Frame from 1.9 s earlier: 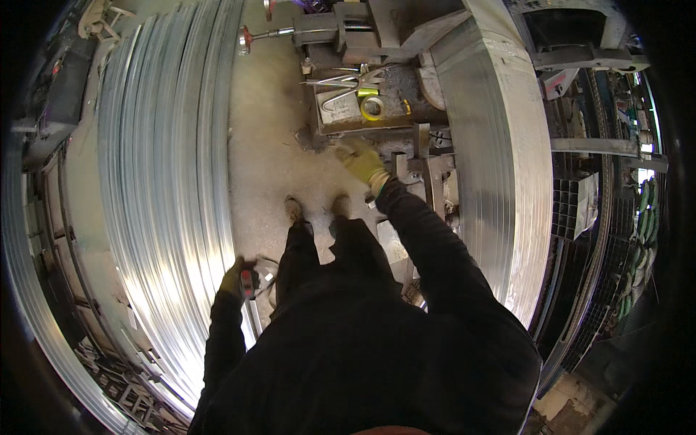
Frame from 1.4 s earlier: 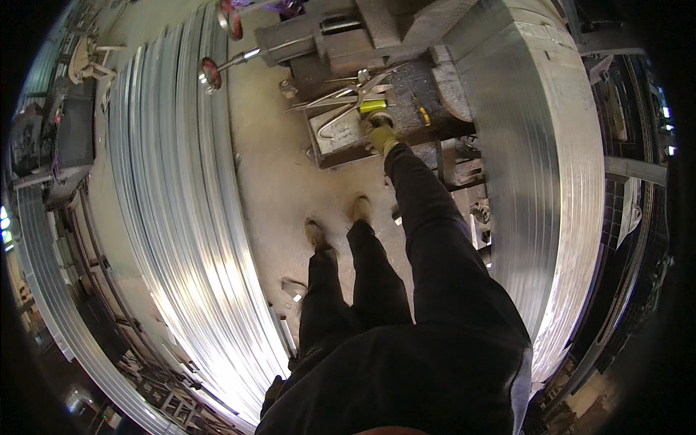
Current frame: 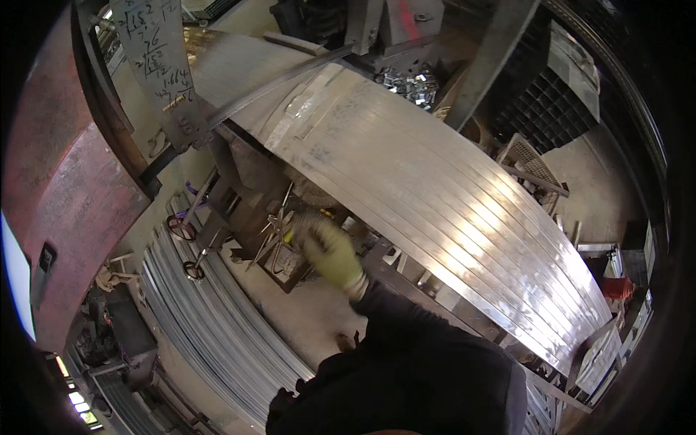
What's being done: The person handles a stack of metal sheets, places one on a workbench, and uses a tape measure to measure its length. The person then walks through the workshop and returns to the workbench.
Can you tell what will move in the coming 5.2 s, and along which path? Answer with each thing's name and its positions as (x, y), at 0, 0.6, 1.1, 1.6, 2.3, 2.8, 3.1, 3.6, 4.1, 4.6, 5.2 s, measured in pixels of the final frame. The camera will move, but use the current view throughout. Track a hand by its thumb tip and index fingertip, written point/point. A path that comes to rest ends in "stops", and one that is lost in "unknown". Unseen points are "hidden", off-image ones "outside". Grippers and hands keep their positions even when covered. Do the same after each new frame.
red and black tape measure: hidden (298, 378) (322, 398) (298, 400) (313, 402) (281, 388) (281, 390) (281, 388) stops
left hand: (281, 384)/(293, 387) (285, 361)/(292, 362) (309, 391)/(319, 389) (283, 387)/(293, 390) (299, 390)/(310, 392) (269, 375)/(278, 379) (269, 376)/(279, 380) (287, 386)/(297, 388) (268, 376)/(279, 379) (278, 380)/(290, 382) (275, 375)/(286, 378)
right hand: (306, 239)/(303, 225) (302, 306)/(294, 292) (277, 359)/(271, 348) (261, 383)/(260, 376) (248, 387)/(245, 378) (253, 386)/(253, 374) (252, 384)/(251, 373) (243, 380)/(243, 371) (245, 377)/(244, 368) stops

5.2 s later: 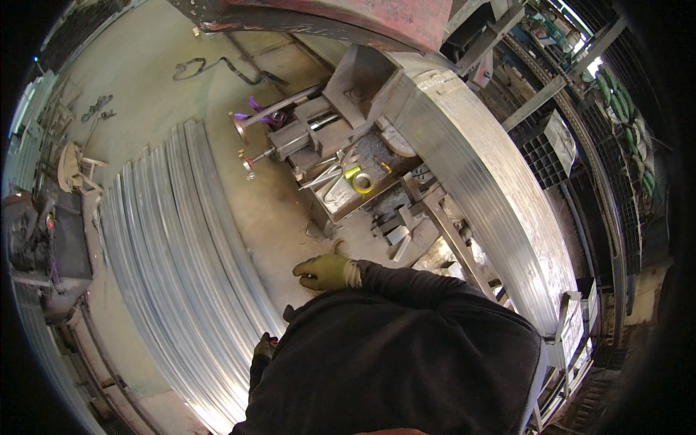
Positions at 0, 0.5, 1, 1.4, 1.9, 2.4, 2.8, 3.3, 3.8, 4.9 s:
red and black tape measure: (273, 343) (272, 330) (224, 240) (200, 195) (179, 148) (136, 115) (151, 74) (170, 47) (159, 33) (149, 15)
left hand: (266, 329)/(278, 335) (250, 316)/(264, 316) (214, 237)/(214, 230) (181, 172)/(190, 169) (163, 147)/(169, 148) (133, 120)/(138, 116) (132, 80)/(134, 83) (155, 48)/(157, 51) (158, 33)/(160, 38) (146, 21)/(147, 19)
right hand: (304, 284)/(298, 275) (280, 289)/(275, 280) (214, 235)/(213, 234) (190, 178)/(193, 188) (169, 143)/(174, 146) (122, 115)/(129, 121) (143, 70)/(145, 79) (163, 42)/(165, 50) (154, 29)/(154, 36) (142, 15)/(142, 20)

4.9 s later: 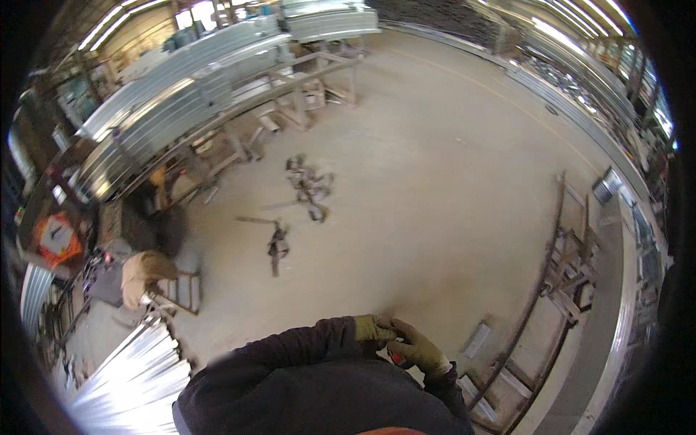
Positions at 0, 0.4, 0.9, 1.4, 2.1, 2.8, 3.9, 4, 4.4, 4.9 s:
red and black tape measure: (400, 358) (457, 287) (496, 195) (495, 146) (475, 89) (468, 111) (442, 83) (443, 82) (439, 55) (414, 38)
left hand: (381, 352)/(397, 340) (458, 277)/(454, 279) (483, 181)/(480, 187) (477, 123)/(476, 130) (415, 118)/(414, 124) (397, 81)/(397, 86) (397, 65)/(397, 67) (397, 66)/(396, 69) (402, 62)/(400, 65) (408, 37)/(409, 40)
right hand: (389, 342)/(389, 321) (458, 268)/(455, 257) (487, 181)/(478, 185) (490, 142)/(488, 149) (471, 82)/(469, 86) (468, 106)/(467, 111) (445, 81)/(443, 84) (446, 81)/(443, 83) (439, 52)/(437, 55) (411, 37)/(411, 39)

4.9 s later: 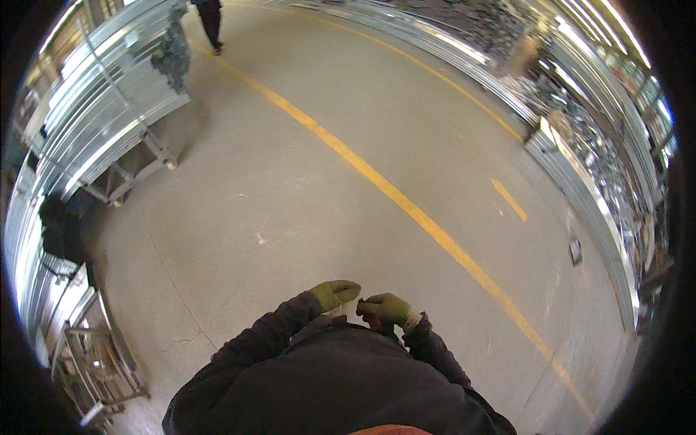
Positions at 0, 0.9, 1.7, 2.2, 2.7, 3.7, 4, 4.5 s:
red and black tape measure: (376, 321) (335, 135) (303, 64) (309, 33) (336, 22) outside outside outside
left hand: (355, 292)/(356, 288) (280, 125)/(281, 132) (250, 59)/(254, 65) (267, 34)/(268, 37) (302, 12)/(303, 16) outside outside (232, 4)/(233, 7)
right hand: (363, 307)/(361, 314) (312, 128)/(314, 137) (294, 64)/(292, 68) (298, 32)/(301, 38) (331, 20)/(331, 24) outside outside outside

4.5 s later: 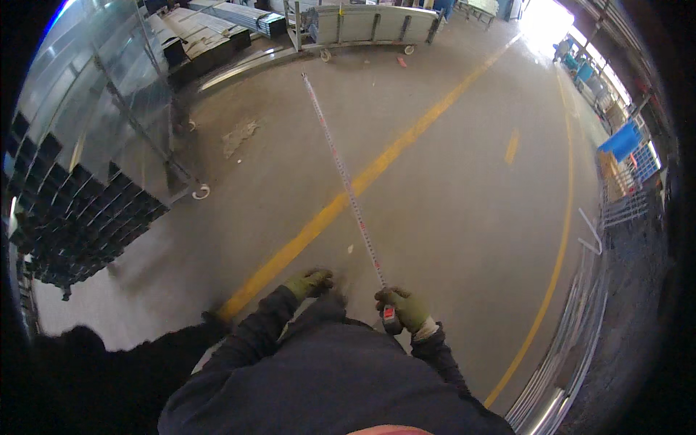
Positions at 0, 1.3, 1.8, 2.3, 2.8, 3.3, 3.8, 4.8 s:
red and black tape measure: (391, 319) (384, 62) (377, 31) (370, 14) (366, 8) (387, 4) (388, 11) (412, 18)
left hand: (326, 271)/(330, 275) (317, 58)/(316, 66) (317, 27)/(317, 32) (314, 28)/(312, 33) (310, 20)/(310, 23) (307, 38)/(306, 41) (324, 41)/(323, 46) (363, 29)/(360, 32)
right hand: (387, 293)/(379, 296) (382, 54)/(380, 59) (376, 27)/(374, 31) (370, 12)/(370, 15) (365, 8)/(365, 11) (381, 8)/(384, 10) (380, 12)/(383, 15) (404, 16)/(406, 19)

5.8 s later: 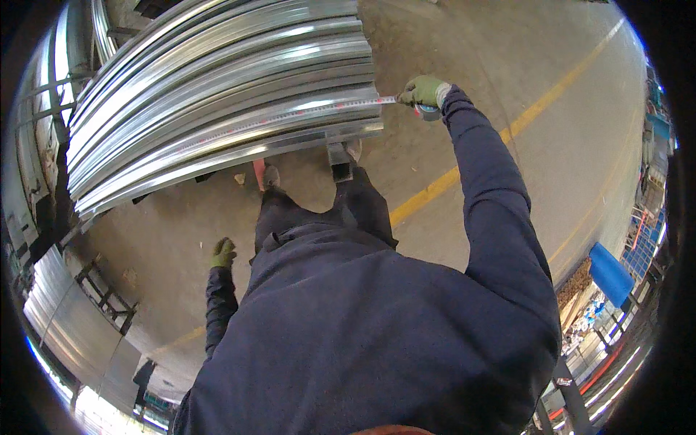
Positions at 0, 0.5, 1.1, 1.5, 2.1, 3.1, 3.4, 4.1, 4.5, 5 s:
red and black tape measure: (427, 111) (421, 111) (422, 112) (435, 109) (360, 109) (199, 190) (168, 205) (152, 263) (154, 309) (152, 325)
left hand: (229, 240)/(226, 237) (250, 241)/(247, 239) (256, 241)/(254, 240) (269, 236)/(266, 235) (283, 239)/(284, 237) (308, 283)/(313, 280) (317, 274)/(323, 271) (213, 312)/(220, 309) (198, 343)/(202, 339) outside
right hand: (400, 98)/(410, 98) (396, 103)/(401, 102) (400, 102)/(405, 99) (409, 99)/(415, 97) (323, 105)/(327, 107) (173, 191)/(182, 190) (148, 205)/(156, 202) (145, 273)/(154, 269) (154, 317)/(160, 313) (151, 329)/(156, 327)

